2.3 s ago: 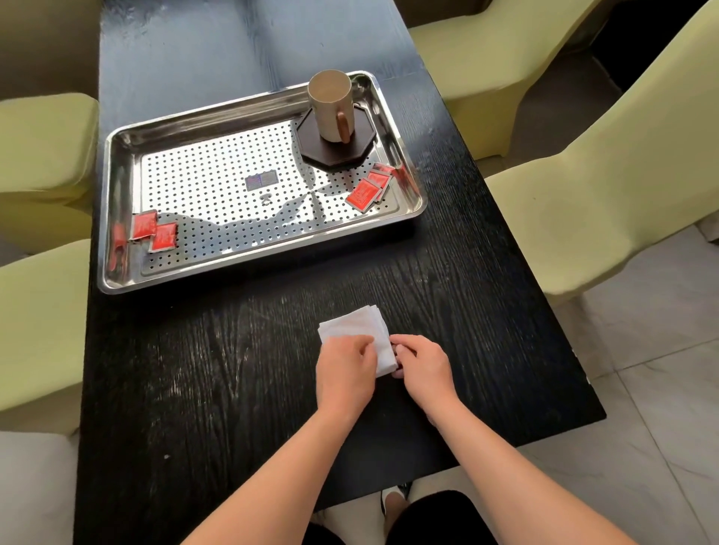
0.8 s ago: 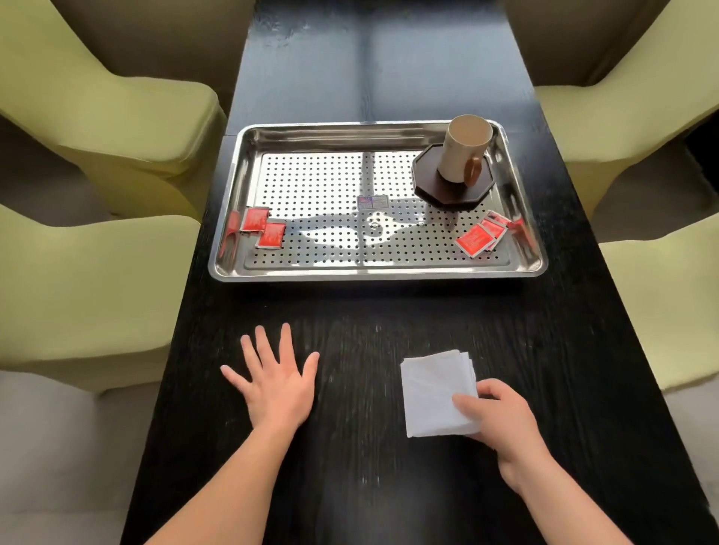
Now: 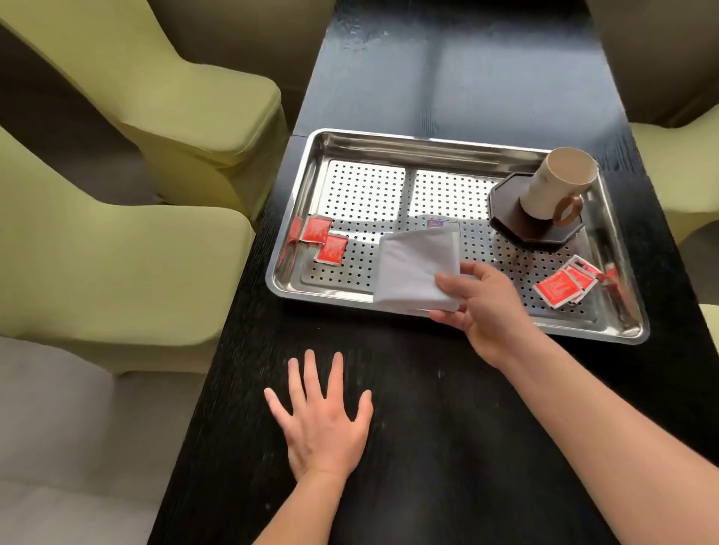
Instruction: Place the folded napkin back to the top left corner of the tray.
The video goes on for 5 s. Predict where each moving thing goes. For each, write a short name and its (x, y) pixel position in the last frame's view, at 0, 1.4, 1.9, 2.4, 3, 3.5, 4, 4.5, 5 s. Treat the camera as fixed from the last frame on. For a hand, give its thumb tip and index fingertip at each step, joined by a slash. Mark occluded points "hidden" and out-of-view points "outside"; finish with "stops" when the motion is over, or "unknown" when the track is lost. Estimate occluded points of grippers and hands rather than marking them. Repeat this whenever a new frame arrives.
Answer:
folded white napkin: (417, 269) (321, 162) (329, 281) stops
perforated steel tray: (447, 230) (447, 230) (447, 230) (447, 230) (447, 230) (451, 249) (450, 285) (448, 316) (443, 344)
left hand: (364, 398)/(335, 363) (365, 403)/(334, 362) (364, 400)/(334, 361) (365, 398)/(334, 362) (363, 391)/(331, 351) (319, 370)/(299, 348) (303, 375)/(311, 386) (292, 420)/(291, 421) (270, 453)/(271, 454)
right hand: (434, 277)/(442, 268) (357, 189)/(362, 188) (384, 199)/(390, 186) (429, 289)/(431, 286) (434, 319)/(436, 317) (435, 342)/(438, 340) (433, 391)/(437, 394) (426, 436)/(428, 434) (410, 478)/(412, 474)

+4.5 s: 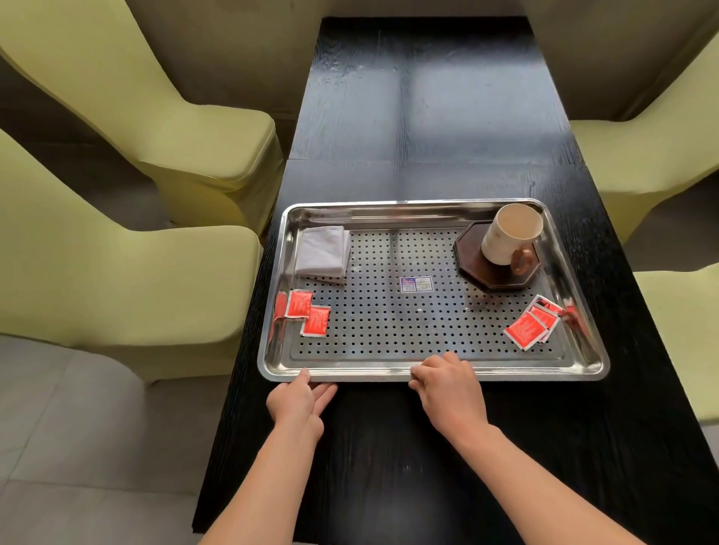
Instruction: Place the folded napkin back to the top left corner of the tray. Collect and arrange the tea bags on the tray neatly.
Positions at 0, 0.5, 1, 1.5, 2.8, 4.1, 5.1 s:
folded white napkin: (322, 252) (322, 252) (322, 252) (322, 252) (322, 252) (322, 252) (301, 243)
perforated steel tray: (424, 288) (421, 309) (419, 318) stops
red tea bag: (299, 303) (299, 303) (299, 303) (303, 305) (404, 332) (403, 339) (404, 346)
red tea bag: (316, 321) (316, 321) (316, 321) (322, 325) (395, 361) (392, 371) (392, 371)
red tea bag: (525, 330) (525, 330) (525, 330) (526, 360) (431, 361) (418, 383) (418, 383)
red tea bag: (544, 317) (544, 317) (544, 317) (549, 338) (438, 333) hidden (418, 356)
left hand: (308, 373)/(308, 375) (294, 397)/(295, 397) (280, 409)/(261, 408) (312, 335)/(303, 310) (383, 358)/(382, 332) (347, 344)/(324, 312) (346, 313)/(332, 279)
right hand: (411, 376)/(413, 377) (400, 405)/(403, 405) (445, 388)/(449, 368) (512, 368)/(523, 339) (436, 365)/(444, 336) (397, 327)/(397, 313) (335, 279)/(332, 260)

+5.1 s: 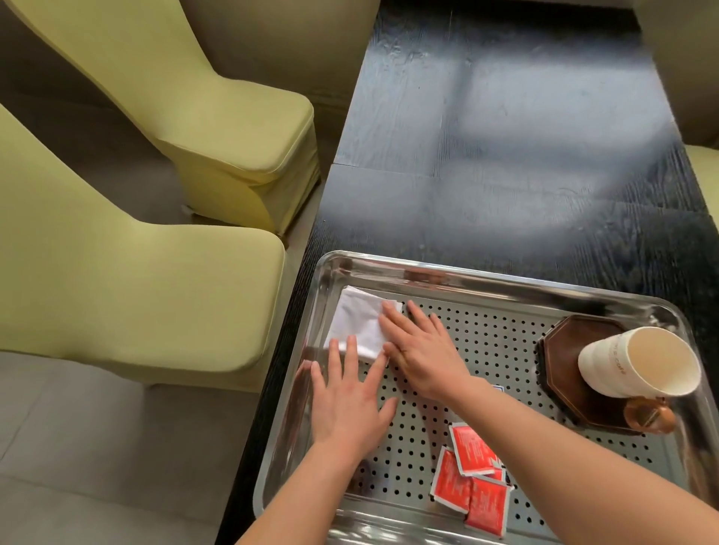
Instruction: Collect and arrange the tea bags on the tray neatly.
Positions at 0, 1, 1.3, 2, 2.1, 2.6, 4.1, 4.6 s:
folded white napkin: (363, 323) (358, 309) (354, 308) (349, 308) (354, 309) stops
left hand: (397, 391)/(382, 340) (372, 360)/(357, 314) (383, 363)/(368, 311) (389, 365)/(366, 318) (391, 364)/(370, 315) (397, 379)/(385, 324) (590, 403)/(566, 391) (590, 400)/(588, 394)
right hand: (386, 341)/(382, 310) (375, 309)/(389, 307) (373, 311)/(368, 282) (357, 301)/(359, 280) (376, 309)/(374, 288) (444, 352)/(435, 328) (651, 406)/(661, 423) (658, 421)/(655, 410)

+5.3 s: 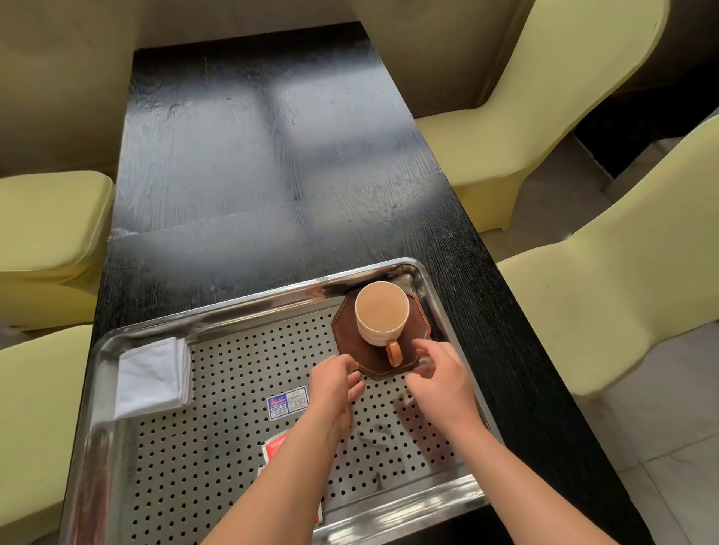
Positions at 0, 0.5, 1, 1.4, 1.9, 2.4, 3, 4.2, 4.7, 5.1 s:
red tea bag: (275, 447) (275, 447) (275, 447) (275, 447) (275, 447) (275, 447) (275, 447) (275, 447) (279, 452) (289, 465)
red tea bag: (271, 497) (271, 497) (271, 497) (271, 497) (271, 497) (268, 488) (275, 486) (263, 522) (260, 521) (254, 518)
red tea bag: (311, 503) (311, 503) (311, 503) (311, 503) (311, 503) (302, 501) (300, 506) (288, 514) (282, 520) (282, 520)
left hand: (357, 373)/(349, 360) (357, 373)/(357, 363) (356, 378)/(356, 365) (343, 378)/(339, 356) (262, 432)/(259, 409) (274, 505)/(253, 478) (284, 499)/(267, 470) (244, 501)/(244, 502) (250, 523)/(241, 510) outside/(243, 532)
right hand: (408, 373)/(410, 343) (387, 345)/(396, 362) (386, 348)/(394, 360) (404, 351)/(404, 361) (374, 419)/(370, 417) (289, 512)/(297, 459) (302, 498)/(309, 483) (289, 481)/(290, 485) (280, 465)/(280, 430) (288, 445)/(287, 443)

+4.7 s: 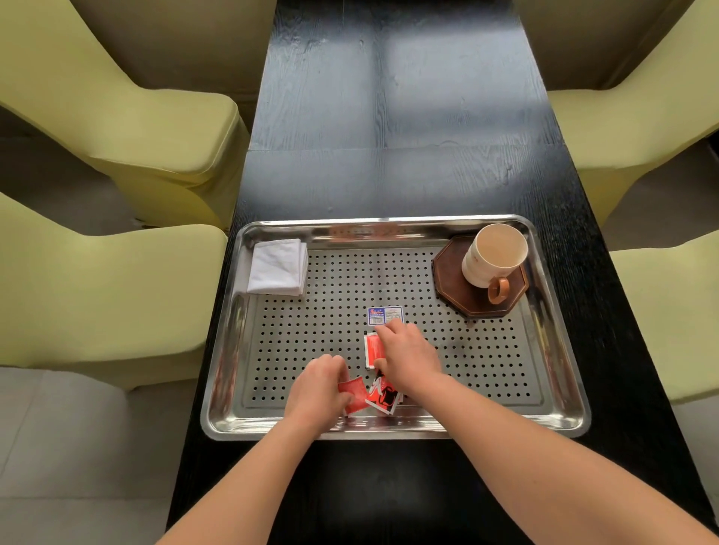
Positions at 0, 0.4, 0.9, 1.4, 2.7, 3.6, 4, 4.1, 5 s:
red tea bag: (375, 349) (383, 361) (390, 367) hidden (388, 393) (415, 364) (377, 400) (378, 400) (372, 378)
red tea bag: (353, 396) (349, 391) (346, 385) hidden hidden hidden (353, 389) (353, 389) (343, 381)
red tea bag: (384, 394) (384, 394) (384, 394) (344, 384) (364, 381) (368, 379) (369, 373) (368, 372) hidden
left hand: (349, 392)/(344, 380) (340, 404)/(344, 396) (349, 394)/(343, 373) (344, 395)/(335, 372) (374, 394)/(371, 355) (374, 396)/(367, 362) (360, 403)/(355, 362) (356, 404)/(351, 362) (347, 402)/(343, 361)
right hand: (375, 359)/(378, 333) (385, 345)/(384, 344) (388, 362)/(392, 350) (363, 367)/(363, 367) (390, 386)/(398, 387) (417, 359)/(421, 371) (392, 410)/(397, 409) (393, 398)/(398, 394) (378, 366)/(384, 355)

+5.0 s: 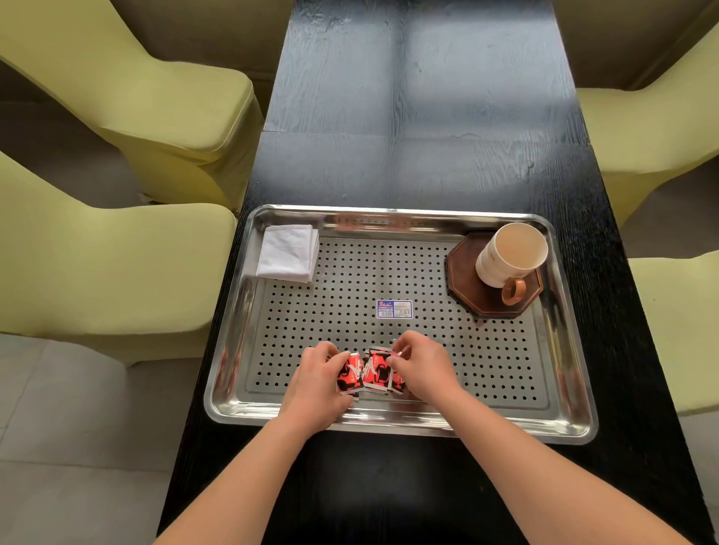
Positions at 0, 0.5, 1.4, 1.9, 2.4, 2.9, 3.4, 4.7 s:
red tea bag: (377, 372) (371, 386) (371, 391) (373, 390) (374, 390) (368, 388) stops
red tea bag: (349, 373) (351, 377) (347, 385) (351, 387) (349, 386) (340, 385) stops
red tea bag: (399, 379) (396, 372) (391, 362) (397, 369) (412, 390) (400, 394) stops
left hand: (352, 393)/(349, 352) (348, 389)/(354, 354) (351, 394)/(352, 361) (370, 398)/(370, 354) (367, 394)/(372, 362) (342, 381)/(334, 345) (339, 381)/(333, 357) (328, 382)/(326, 350)
right hand: (385, 360)/(391, 349) (371, 384)/(383, 365) (372, 388)/(373, 362) (392, 372)/(403, 350) (410, 390)/(415, 370) (407, 391)/(405, 371) (402, 385)/(403, 368) (415, 374)/(416, 356)

